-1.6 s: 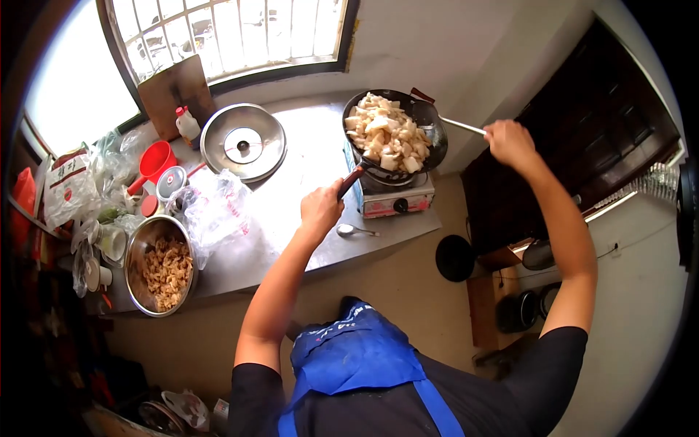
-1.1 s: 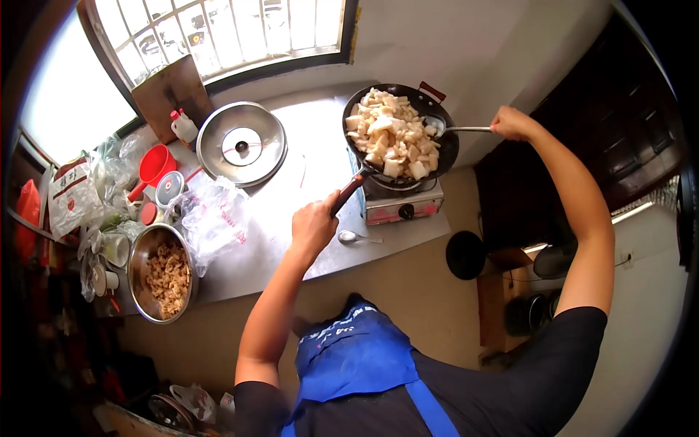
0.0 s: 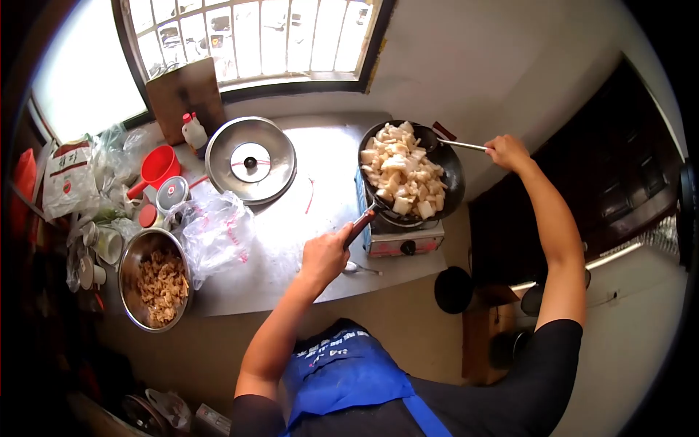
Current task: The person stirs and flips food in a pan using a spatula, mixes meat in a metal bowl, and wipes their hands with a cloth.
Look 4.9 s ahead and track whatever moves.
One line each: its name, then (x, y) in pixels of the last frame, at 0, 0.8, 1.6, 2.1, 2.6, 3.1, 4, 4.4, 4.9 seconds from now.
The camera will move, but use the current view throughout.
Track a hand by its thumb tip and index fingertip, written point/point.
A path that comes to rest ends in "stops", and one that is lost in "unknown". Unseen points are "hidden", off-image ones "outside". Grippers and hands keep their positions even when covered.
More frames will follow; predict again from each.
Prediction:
long-handled metal spatula: (462, 145) (451, 171) (456, 228) (419, 217) (436, 205) (459, 178) (430, 191) (415, 227) hidden
left hand: (346, 250)/(349, 224) (347, 251)/(350, 225) (349, 246)/(349, 231) (346, 247)/(348, 231) (350, 248)/(349, 227) (343, 270)/(329, 248) (274, 362)/(275, 370) (261, 383)/(259, 378) (285, 426)/(281, 421)
right hand: (489, 152)/(488, 150) (491, 190)/(484, 181) (499, 248)/(496, 240) (432, 253)/(435, 233) (450, 225)/(452, 215) (484, 208)/(481, 196) (455, 231)/(453, 213) (425, 260)/(442, 233) (256, 348)/(229, 333)

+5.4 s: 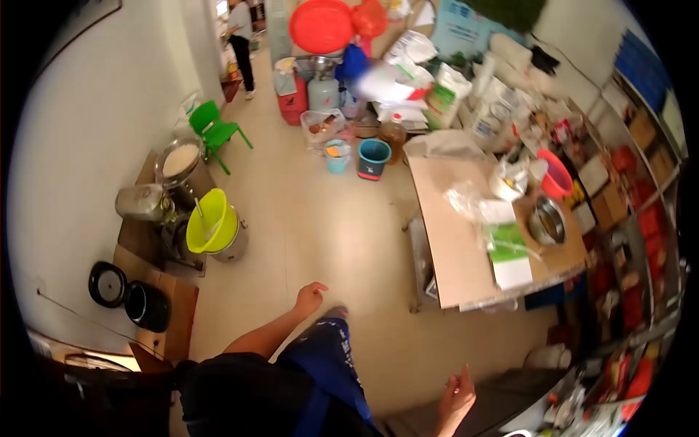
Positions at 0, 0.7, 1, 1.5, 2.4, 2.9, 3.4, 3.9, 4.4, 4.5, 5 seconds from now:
left hand: (318, 294)/(326, 290) (261, 163)/(258, 149) (259, 156)/(262, 154) (233, 190)/(233, 199) (224, 75)/(234, 78) (229, 59)/(243, 58) (239, 59)/(240, 59) (239, 61)/(240, 59) (240, 62)/(243, 60) (240, 62)/(242, 60) (243, 47)/(243, 44)
right hand: (450, 378)/(462, 366) (280, 174)/(269, 181) (263, 153)/(253, 168) (273, 103)/(274, 103) (230, 76)/(233, 75) (235, 68)/(234, 68) (243, 60)/(241, 61) (241, 63)/(239, 63) (243, 65)/(241, 66) (243, 65)/(241, 66) (249, 67)/(244, 69)

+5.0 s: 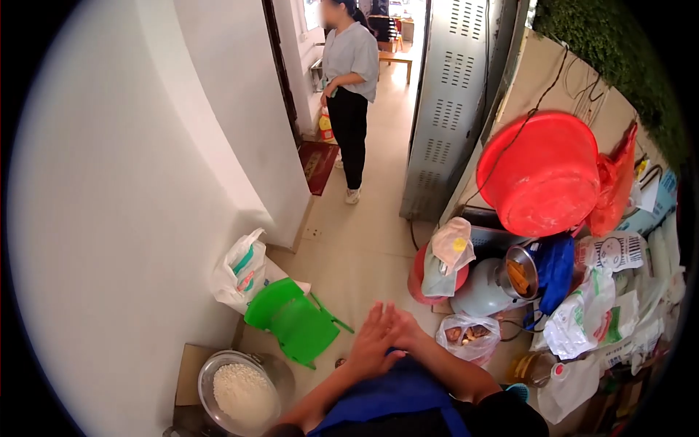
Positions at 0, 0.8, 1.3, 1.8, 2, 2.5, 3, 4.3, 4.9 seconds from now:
left hand: (403, 344)/(401, 317) (378, 322)/(377, 312) (388, 343)/(385, 321) (391, 360)/(392, 349) (395, 358)/(395, 347) (398, 356)/(396, 350) (398, 356)/(396, 349) (398, 349)/(395, 349) (395, 347)/(393, 343)
right hand: (392, 308)/(378, 314) (387, 307)/(362, 323) (376, 320)/(370, 329) (369, 327)/(389, 338) (372, 327)/(393, 337) (381, 325)/(398, 335) (381, 323)/(397, 335) (384, 317)/(397, 329) (376, 323)/(377, 338)

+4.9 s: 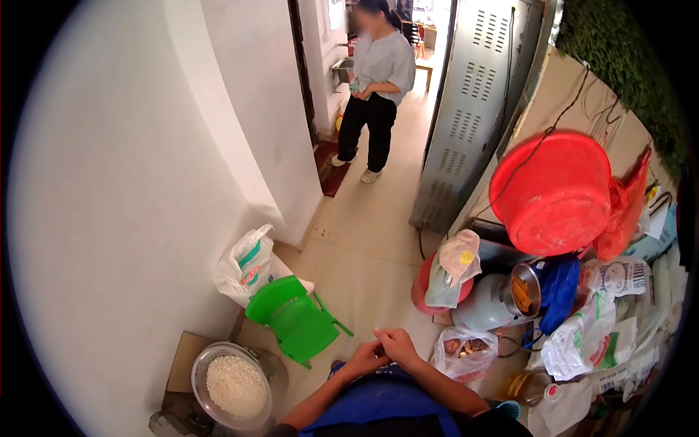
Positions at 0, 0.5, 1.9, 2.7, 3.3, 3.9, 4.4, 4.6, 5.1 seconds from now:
left hand: (394, 355)/(392, 350) (389, 360)/(390, 352) (397, 354)/(392, 348) (425, 322)/(425, 301) (360, 328)/(366, 329) (368, 386)/(355, 379) outside outside outside
right hand: (377, 329)/(377, 344) (373, 336)/(377, 346) (379, 331)/(385, 342) (395, 324)/(392, 319) (353, 333)/(350, 344) (414, 420)/(401, 429) outside outside outside

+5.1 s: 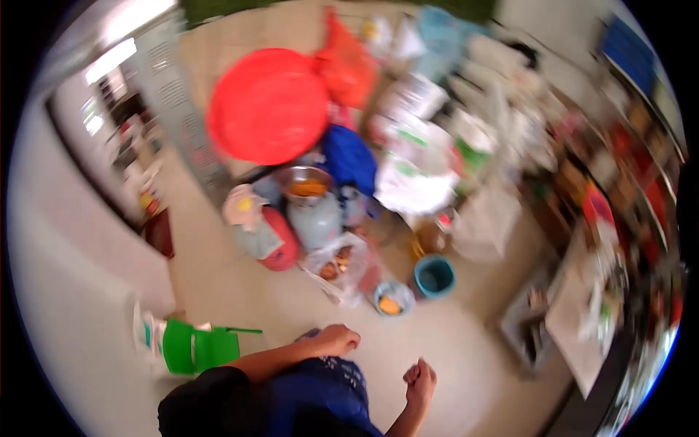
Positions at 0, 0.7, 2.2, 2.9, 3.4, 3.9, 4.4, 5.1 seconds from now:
left hand: (353, 345)/(355, 347) (227, 281)/(231, 281) (153, 249)/(156, 245) (156, 220)/(162, 219) (154, 233)/(159, 235) (156, 231)/(162, 232) (171, 230)/(175, 232) (234, 261)/(233, 259)
right hand: (420, 360)/(418, 373) (231, 276)/(233, 280) (153, 181)/(158, 184) (155, 185)/(159, 187) (154, 187)/(158, 190) (153, 190)/(158, 192) (169, 208)/(175, 212) (226, 294)/(232, 299)

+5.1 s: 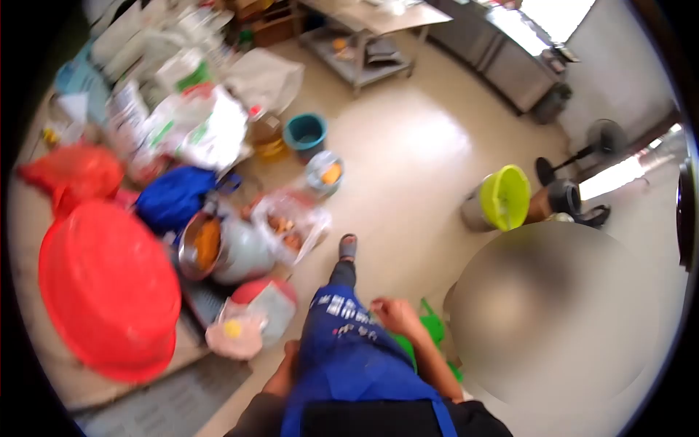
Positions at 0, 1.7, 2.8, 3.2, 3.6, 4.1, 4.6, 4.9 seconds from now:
left hand: (306, 338)/(303, 342) (452, 80)/(452, 81) (512, 34)/(512, 37) (540, 28)/(540, 24) (541, 30)/(541, 29) stops
right hand: (373, 307)/(375, 302) (527, 56)/(526, 59) (577, 49)/(577, 52) (575, 36)/(575, 36) (566, 39)/(567, 40) (563, 47)/(564, 49) (573, 53)/(574, 55) (576, 49)/(576, 51)

